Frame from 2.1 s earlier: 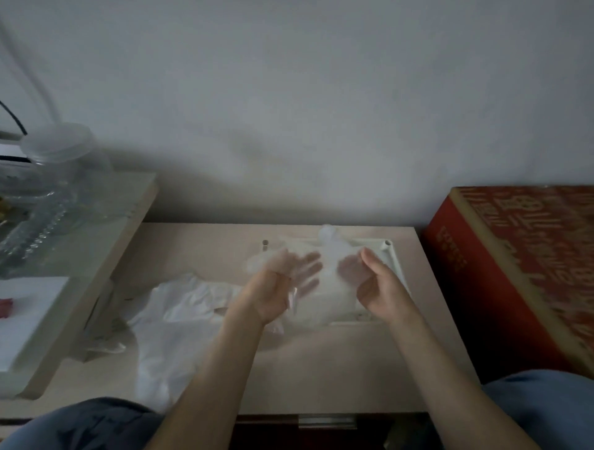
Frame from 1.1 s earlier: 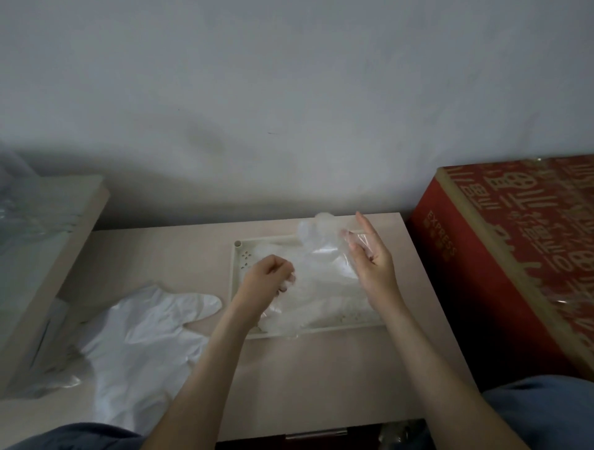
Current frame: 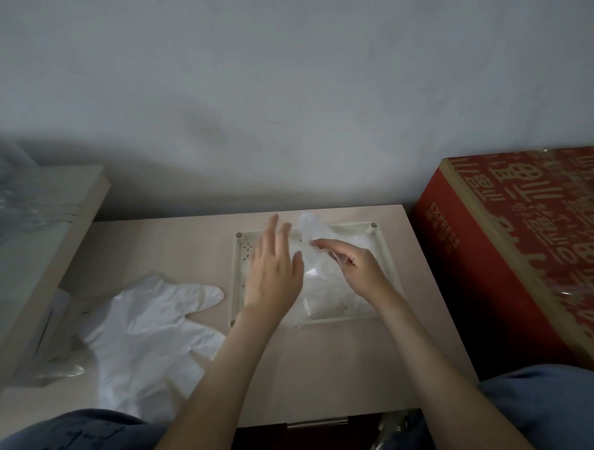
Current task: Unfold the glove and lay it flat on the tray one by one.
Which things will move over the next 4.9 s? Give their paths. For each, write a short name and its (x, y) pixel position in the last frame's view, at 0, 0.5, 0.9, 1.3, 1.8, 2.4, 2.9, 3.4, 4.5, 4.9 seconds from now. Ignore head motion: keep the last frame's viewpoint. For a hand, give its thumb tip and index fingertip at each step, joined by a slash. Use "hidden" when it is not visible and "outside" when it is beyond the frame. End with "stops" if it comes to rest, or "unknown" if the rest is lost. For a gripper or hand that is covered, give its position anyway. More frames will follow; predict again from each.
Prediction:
clear plastic glove: (318, 274) (325, 269) (328, 267) (328, 266) (323, 264) (323, 264) (315, 273) (315, 273) (315, 273) hidden
clear plastic glove: (147, 341) (147, 341) (147, 341) (147, 341) (147, 341) (147, 341) (147, 341) (156, 332) (227, 294) (315, 267)
left hand: (296, 253)/(286, 226) (316, 282)/(305, 249) (318, 283)/(307, 251) (317, 282)/(307, 251) (319, 281)/(307, 250) (325, 275)/(305, 251) (307, 258)/(291, 235) (196, 342)/(168, 307) unknown
right hand: (331, 249)/(313, 241) (356, 248)/(359, 261) (362, 253)/(371, 230) (323, 226)/(337, 240) (323, 243)/(327, 245) (329, 228)/(330, 210) (323, 258)/(332, 227) (216, 310)/(209, 278) (269, 264)/(254, 264) (359, 237)/(360, 248)

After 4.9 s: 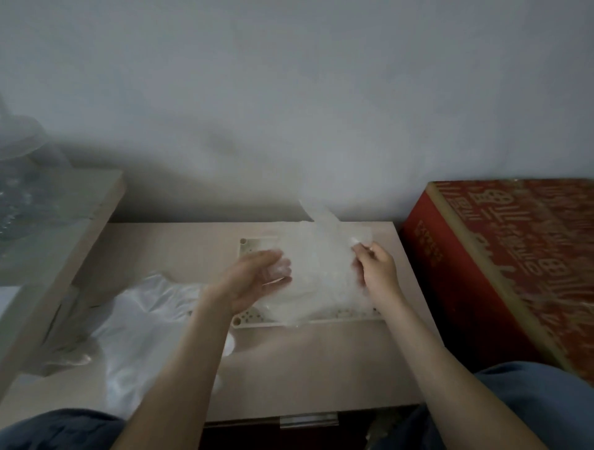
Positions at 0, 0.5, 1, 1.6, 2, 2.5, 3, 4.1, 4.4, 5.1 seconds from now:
clear plastic glove: (147, 336) (147, 336) (147, 336) (147, 336) (147, 336) (147, 336) (163, 331) (216, 276) (264, 270) (319, 278)
left hand: (280, 250)/(284, 253) (285, 248)/(301, 265) (286, 256)/(285, 258) (310, 266)/(305, 248) (308, 296)/(303, 268) (219, 339)/(194, 320) (164, 323)/(168, 329) (195, 264)/(226, 258) (244, 255)/(271, 247) (304, 273)/(306, 277)
right hand: (355, 246)/(355, 255) (358, 255)/(357, 266) (355, 262)/(355, 267) (356, 263)/(359, 265) (320, 284)/(322, 258) (267, 302)/(259, 275) (205, 304)/(206, 279) (241, 259)/(219, 271) (285, 247)/(267, 248) (346, 253)/(355, 240)

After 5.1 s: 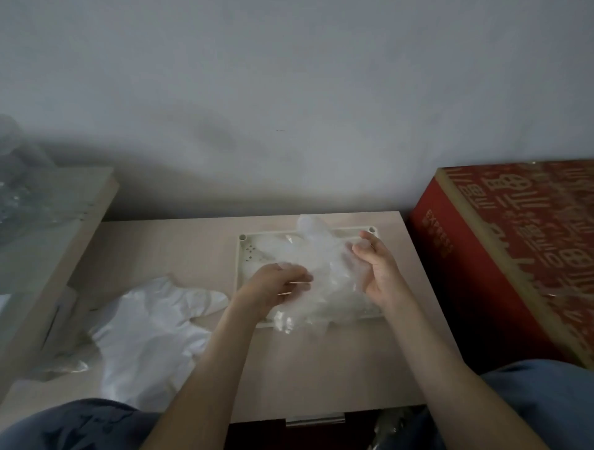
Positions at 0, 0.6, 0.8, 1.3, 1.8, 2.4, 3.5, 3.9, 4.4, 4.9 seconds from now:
clear plastic glove: (320, 276) (319, 271) (317, 273) (314, 272) (331, 268) (317, 273) stops
clear plastic glove: (150, 339) (150, 339) (150, 339) (150, 339) (150, 339) (150, 339) (150, 339) (150, 339) (169, 331) (184, 258)
left hand: (304, 270)/(307, 274) (288, 241)/(290, 246) (290, 266)/(290, 274) (275, 241)/(272, 256) (306, 258)/(312, 271) (293, 282)/(280, 291) (318, 297)/(313, 261) (233, 292)/(227, 268) (169, 326)/(162, 319) (160, 266)/(167, 273)
right hand: (349, 248)/(359, 234) (360, 261)/(365, 238) (363, 264)/(363, 236) (357, 249)/(364, 216) (372, 242)/(376, 221) (368, 261)/(366, 234) (318, 275)/(317, 250) (276, 276)/(275, 247) (219, 309)/(205, 289) (237, 258)/(226, 257)

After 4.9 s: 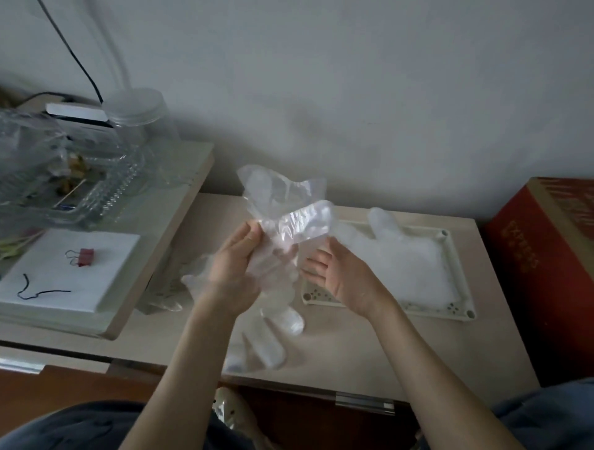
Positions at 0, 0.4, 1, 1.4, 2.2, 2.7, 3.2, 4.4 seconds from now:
clear plastic glove: (278, 227) (354, 246) (388, 262) (388, 260) (385, 262) (381, 263) (377, 258) (389, 264)
left hand: (266, 229)/(271, 236) (331, 241)/(344, 226) (367, 249)/(362, 264) (358, 265)/(359, 260) (352, 256)/(353, 252) (344, 261)/(336, 262) (387, 217)/(376, 202) (396, 282)/(385, 248)
right hand: (322, 235)/(307, 235) (388, 230)/(362, 237) (422, 262)/(412, 257) (427, 259)/(411, 243) (426, 256)/(420, 240) (425, 260)/(421, 245) (419, 247)/(411, 246) (388, 273)/(396, 247)

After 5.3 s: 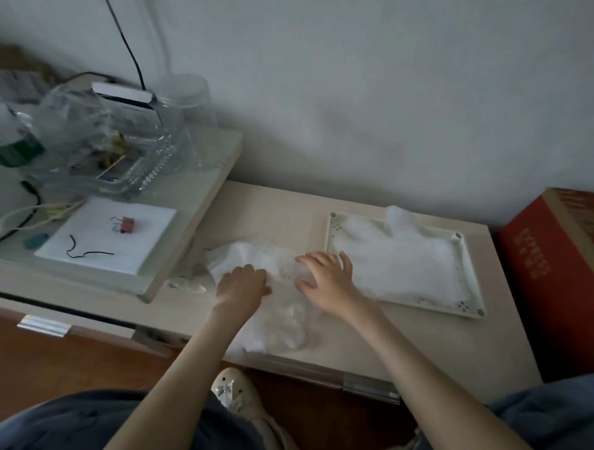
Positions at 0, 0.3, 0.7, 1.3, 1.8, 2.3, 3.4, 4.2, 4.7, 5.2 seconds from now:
clear plastic glove: (260, 288) (260, 286) (264, 281) (326, 227) (406, 240) (407, 253) (409, 252) (412, 258) stops
clear plastic glove: hidden hidden hidden (242, 281) (242, 281) (242, 281) (242, 281) (242, 281) (242, 281) (263, 285)
left hand: (267, 279)/(261, 276) (256, 261)/(255, 270) (271, 279)/(268, 278) (310, 229)/(332, 225) (325, 200)/(374, 227) (376, 248)/(349, 227) (345, 254)/(345, 253) (389, 278)/(389, 250) (309, 281)/(282, 251) (267, 284)/(261, 283)
right hand: (297, 276)/(296, 252) (312, 266)/(311, 247) (318, 278)/(311, 262) (370, 222)/(328, 230) (433, 238)/(430, 226) (437, 252)/(431, 252) (442, 256)/(444, 271) (403, 265)/(402, 246) (369, 257)/(367, 236) (323, 265)/(319, 249)

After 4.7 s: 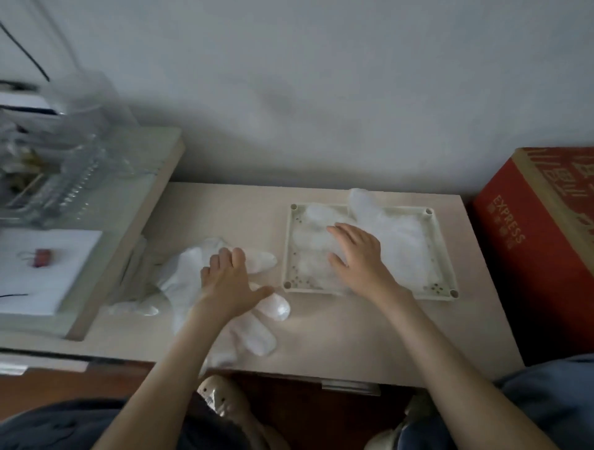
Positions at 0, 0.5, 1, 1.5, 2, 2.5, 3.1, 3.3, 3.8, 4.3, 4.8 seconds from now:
clear plastic glove: (200, 292) (226, 293) (223, 291) (236, 259) (294, 235) (351, 237) (362, 247) (365, 247) (371, 245) stops
clear plastic glove: hidden hidden hidden hidden (207, 290) (207, 290) (207, 290) (207, 290) (207, 290) (207, 290) (230, 294)
left hand: (270, 284)/(240, 255) (226, 294)/(221, 293) (247, 305)/(241, 300) (214, 240)/(218, 251) (290, 220)/(313, 209) (322, 192)/(354, 196) (311, 229)/(304, 227) (338, 220)/(328, 199) (361, 268)/(356, 238) (263, 272)/(249, 235) (230, 297)/(232, 284)
right hand: (330, 251)/(328, 227) (281, 267)/(277, 248) (280, 275)/(274, 262) (286, 252)/(283, 230) (353, 214)/(319, 226) (396, 230)/(395, 230) (410, 238)/(407, 244) (412, 237)/(411, 234) (371, 252)/(375, 229) (317, 250)/(319, 226) (263, 275)/(262, 254)

